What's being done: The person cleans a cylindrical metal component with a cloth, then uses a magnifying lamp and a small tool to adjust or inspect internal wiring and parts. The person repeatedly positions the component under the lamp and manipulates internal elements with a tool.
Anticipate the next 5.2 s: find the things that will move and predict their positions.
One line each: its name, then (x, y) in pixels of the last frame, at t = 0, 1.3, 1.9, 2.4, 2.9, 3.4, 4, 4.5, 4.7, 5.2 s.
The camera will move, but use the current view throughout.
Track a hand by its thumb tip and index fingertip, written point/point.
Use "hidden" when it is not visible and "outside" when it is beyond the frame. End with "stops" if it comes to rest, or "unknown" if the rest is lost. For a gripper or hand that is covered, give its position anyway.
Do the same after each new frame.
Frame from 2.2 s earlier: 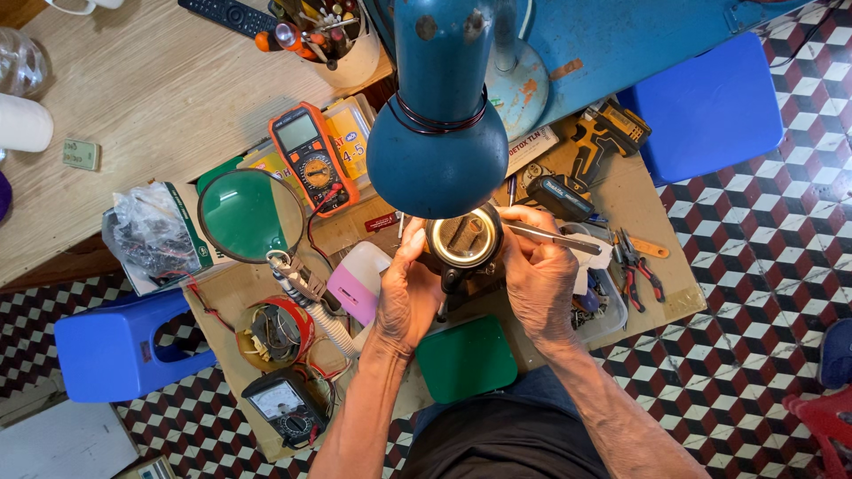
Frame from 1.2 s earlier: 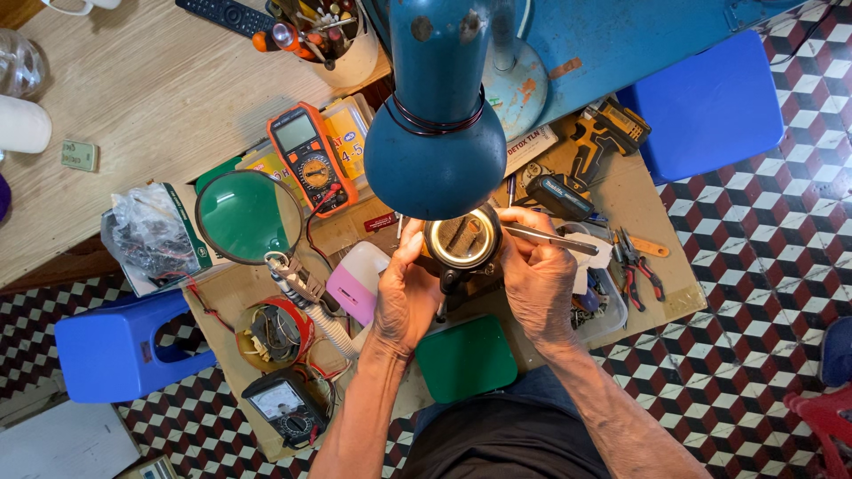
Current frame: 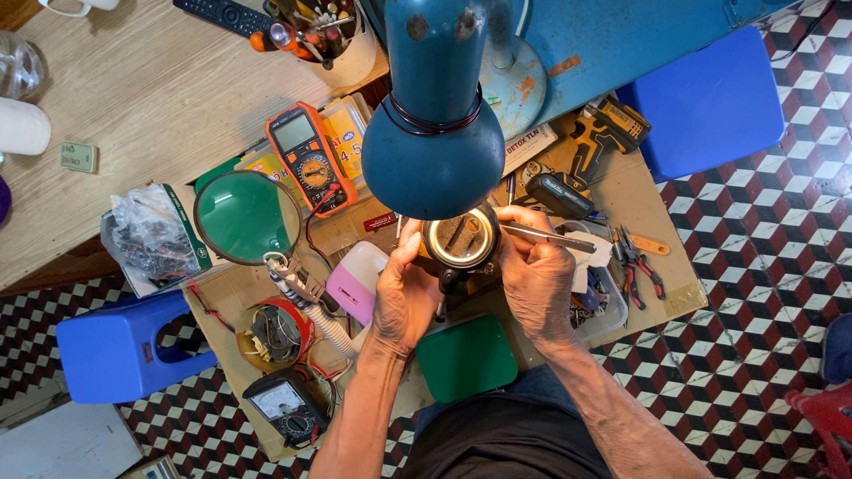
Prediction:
metal tweezers: (546, 236) (546, 240) (545, 241) (541, 243) (539, 243) (538, 243) (544, 242) (543, 242) (543, 245) (534, 255)
right hand: (494, 232)/(496, 212) (494, 236)/(495, 216) (492, 237)/(494, 216) (491, 238)/(492, 219) (491, 238)/(492, 217) (490, 237)/(489, 218) (491, 236)/(492, 215) (491, 237)/(491, 215) (490, 239)/(491, 217) (482, 247)/(488, 216)

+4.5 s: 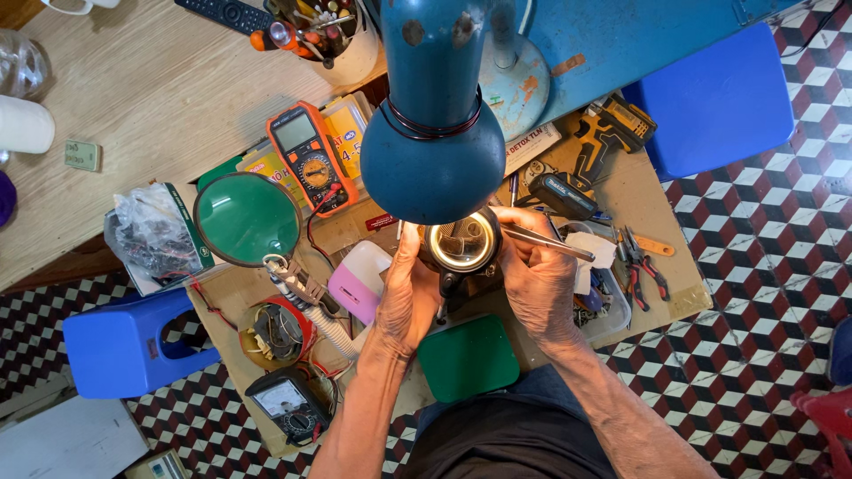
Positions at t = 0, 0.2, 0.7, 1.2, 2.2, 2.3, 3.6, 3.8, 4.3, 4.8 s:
metal tweezers: (546, 242) (546, 245) (537, 255) (581, 228) (515, 219) (516, 220) hidden hidden (507, 215) (509, 214)
left hand: (409, 226)/(429, 195) (410, 227)/(431, 197) (413, 226)/(434, 198) (414, 223)/(433, 196) (425, 230)/(435, 200) (424, 232)/(435, 201) (427, 242)/(432, 203) stops
right hand: (493, 237)/(493, 214) (493, 239)/(493, 216) (484, 247)/(490, 215) (556, 219)/(541, 213) (491, 215)/(485, 232) (488, 212)/(481, 230) (471, 230)/(465, 211) (472, 233)/(464, 208) (470, 225)/(465, 208) (469, 227)/(465, 205)

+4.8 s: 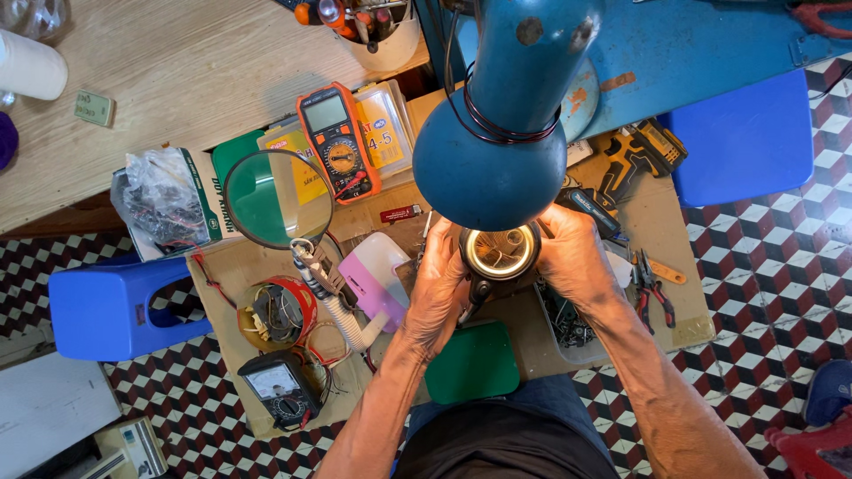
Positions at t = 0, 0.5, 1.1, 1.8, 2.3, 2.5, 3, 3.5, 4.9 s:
cylindrical black metal motor housing: (501, 254) (501, 254) (497, 254) (495, 252) (493, 251) (494, 251) (497, 256) (480, 250) (490, 243)
metal tweezers: (543, 226) (543, 227) hidden hidden hidden hidden (684, 255) (696, 44) (734, 31)
left hand: (468, 248)/(466, 204) (469, 250)/(465, 206) (468, 247)/(468, 205) (457, 240)/(466, 205) (453, 235)/(470, 208) (452, 234)/(469, 207) (458, 237)/(471, 203) (445, 237)/(449, 200) (456, 231)/(472, 198)
right hand: (501, 234)/(497, 212) (501, 233)/(502, 199) (494, 238)/(500, 202) (503, 232)/(499, 202) (500, 226)/(497, 204) (510, 224)/(504, 204) (685, 218)/(644, 222) (678, 76)/(685, 65) (683, 287)/(672, 283)

